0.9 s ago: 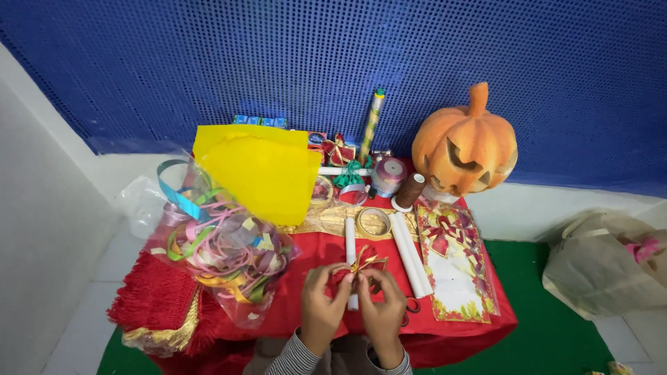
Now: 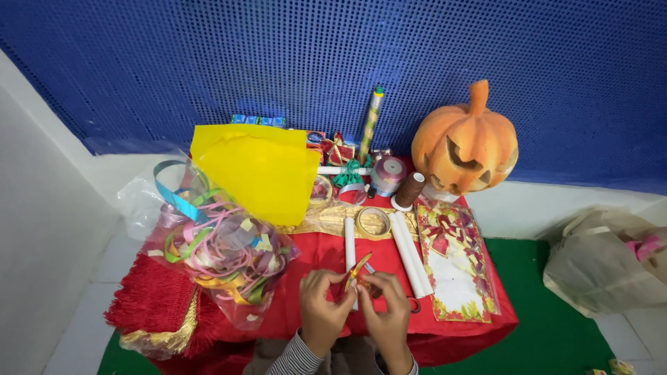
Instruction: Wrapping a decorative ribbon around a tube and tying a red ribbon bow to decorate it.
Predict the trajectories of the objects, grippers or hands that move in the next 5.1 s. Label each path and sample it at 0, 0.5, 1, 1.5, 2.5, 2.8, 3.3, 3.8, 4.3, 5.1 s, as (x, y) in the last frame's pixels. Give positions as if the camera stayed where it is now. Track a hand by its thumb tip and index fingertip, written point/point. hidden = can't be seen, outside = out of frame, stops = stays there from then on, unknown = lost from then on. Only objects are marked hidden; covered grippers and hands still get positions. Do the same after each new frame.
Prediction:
red ribbon bow with gold trim: (353, 276) (354, 278) (352, 277) (352, 281) (350, 281) (364, 282) (368, 299) (356, 303) (357, 307) (355, 315)
left hand: (354, 286)/(343, 284) (355, 287)/(344, 285) (353, 286)/(342, 287) (354, 288)/(349, 273) (350, 287)/(342, 286) (362, 302)/(348, 291) (360, 289)/(366, 280) (354, 299)/(353, 297) (355, 306)/(353, 304) (353, 312)/(346, 314)
right hand: (360, 286)/(362, 277) (362, 289)/(361, 286) (360, 289)/(363, 277) (364, 289)/(364, 285) (359, 292)/(361, 289) (374, 289)/(374, 291) (378, 297)/(377, 295) (358, 297)/(365, 297) (360, 305)/(367, 302) (358, 310)/(361, 305)

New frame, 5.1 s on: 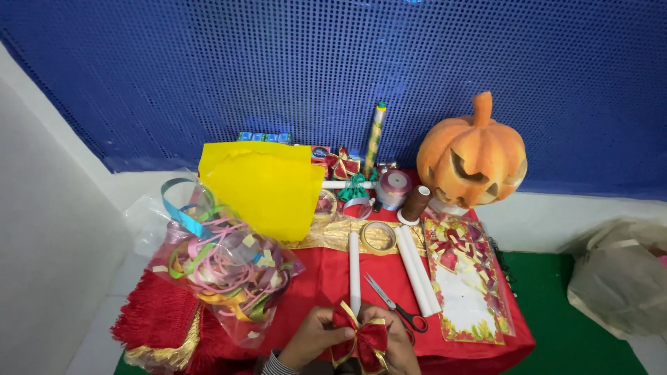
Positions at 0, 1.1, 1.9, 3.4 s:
red ribbon bow with gold trim: (359, 334) (352, 331) (387, 287) (386, 243)
left hand: (355, 332)/(349, 334) (349, 329)/(343, 331) (336, 308)/(337, 297) (306, 247)/(306, 244)
right hand: (361, 330)/(364, 325) (360, 320)/(361, 319) (400, 284)/(402, 285) (419, 308)/(420, 300)

